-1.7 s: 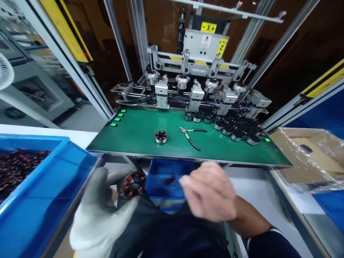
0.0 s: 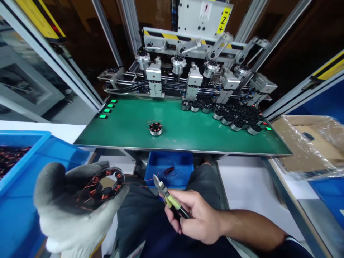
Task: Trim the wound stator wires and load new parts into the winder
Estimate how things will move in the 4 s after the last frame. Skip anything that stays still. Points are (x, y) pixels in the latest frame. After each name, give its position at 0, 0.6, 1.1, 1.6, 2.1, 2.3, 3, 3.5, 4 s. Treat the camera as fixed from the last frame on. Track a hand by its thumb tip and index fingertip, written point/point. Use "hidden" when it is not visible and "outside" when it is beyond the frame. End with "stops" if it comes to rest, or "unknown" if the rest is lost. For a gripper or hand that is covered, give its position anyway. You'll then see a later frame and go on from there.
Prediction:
copper-wound stator: hidden (140, 189) (139, 194) (135, 193) (137, 194) (136, 194) (133, 195) stops
black and yellow wire cutters: (170, 199) (150, 169) (138, 173) (141, 173) (147, 171) (147, 176) outside (149, 223) (142, 221)
right hand: (180, 232)/(168, 218) (168, 195)/(135, 168) (152, 206)/(128, 175) (155, 206)/(133, 176) (157, 209)/(140, 174) (158, 218)/(141, 182) (155, 247)/(112, 233) outside/(156, 252) outside/(149, 250)

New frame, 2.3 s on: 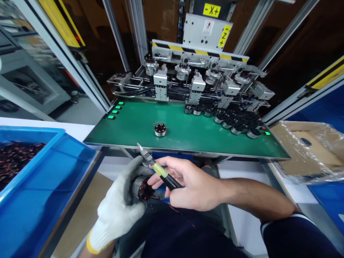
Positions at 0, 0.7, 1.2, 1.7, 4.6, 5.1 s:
copper-wound stator: (160, 130) (160, 130) (160, 130) (160, 130) (160, 128) (163, 168)
black and yellow wire cutters: (157, 168) (132, 241) (159, 209) (153, 208) (193, 125) (193, 127)
right hand: (167, 206)/(150, 175) (163, 234)/(126, 218) (187, 249)/(164, 237) (177, 241)/(159, 234) (195, 127)/(194, 121) (175, 178)/(175, 172)

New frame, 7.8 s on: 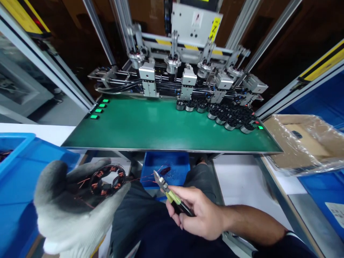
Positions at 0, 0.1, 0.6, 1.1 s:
copper-wound stator: (108, 180) (105, 180) (138, 189) hidden
black and yellow wire cutters: (171, 195) (173, 192) (138, 173) (133, 217)
left hand: (128, 184)/(56, 158) (127, 185)/(57, 158) (136, 199)/(128, 160) unknown
right hand: (180, 227)/(172, 218) (182, 218)/(172, 206) (162, 196)/(125, 167) (160, 254)/(120, 231)

